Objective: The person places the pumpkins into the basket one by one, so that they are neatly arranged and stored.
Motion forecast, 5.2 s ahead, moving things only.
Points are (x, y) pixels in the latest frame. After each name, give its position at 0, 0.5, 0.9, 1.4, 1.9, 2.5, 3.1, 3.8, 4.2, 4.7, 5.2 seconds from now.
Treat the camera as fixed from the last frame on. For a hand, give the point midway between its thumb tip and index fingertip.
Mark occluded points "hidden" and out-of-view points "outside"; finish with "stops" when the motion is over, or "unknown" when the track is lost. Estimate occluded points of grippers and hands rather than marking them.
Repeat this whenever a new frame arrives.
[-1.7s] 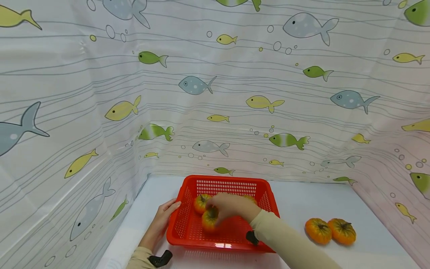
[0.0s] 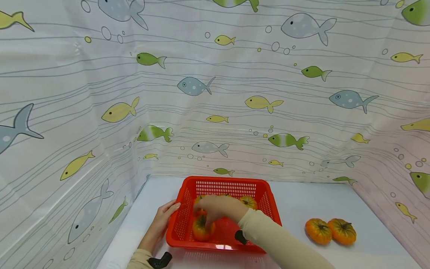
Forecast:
small orange pumpkin: (318, 231) (318, 231) (318, 231) (318, 231) (318, 231) (317, 231) (317, 231) (317, 231) (316, 231) (311, 228) (305, 218)
right hand: (196, 224) (205, 211) (232, 203) (263, 208) (288, 217) (308, 230) (311, 231) (310, 231) (309, 232) (305, 228) (298, 218)

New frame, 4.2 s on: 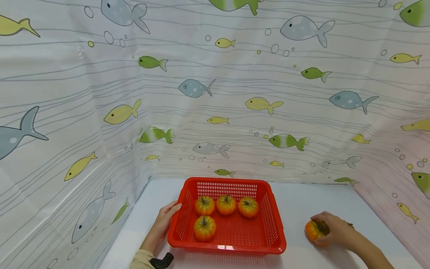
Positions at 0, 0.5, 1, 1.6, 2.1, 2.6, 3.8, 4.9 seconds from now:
small orange pumpkin: (317, 232) (312, 228) (305, 218) (291, 208) (274, 203) (255, 204) (227, 221) (226, 226)
right hand: (310, 233) (306, 229) (299, 218) (284, 207) (267, 205) (249, 206) (220, 223) (219, 225)

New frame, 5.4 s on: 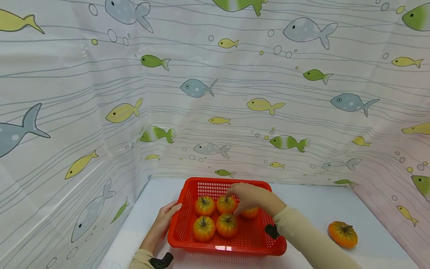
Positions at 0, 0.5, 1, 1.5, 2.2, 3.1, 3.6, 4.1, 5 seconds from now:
small orange pumpkin: (343, 235) (343, 235) (343, 235) (343, 235) (343, 235) (343, 236) (338, 233) (327, 224) (285, 207)
right hand: (225, 209) (245, 200) (275, 203) (308, 213) (338, 225) (341, 232) (336, 229) (326, 220) (282, 203)

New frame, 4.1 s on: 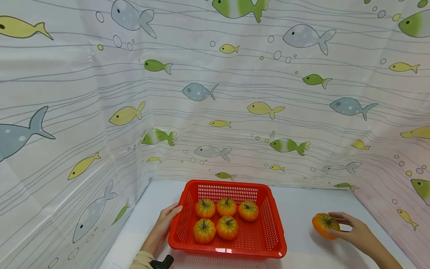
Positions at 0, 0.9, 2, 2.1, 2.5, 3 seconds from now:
small orange pumpkin: (326, 226) (285, 208) (250, 217) (248, 221) (249, 229) (252, 231)
right hand: (326, 223) (282, 205) (243, 219) (241, 222) (241, 230) (244, 232)

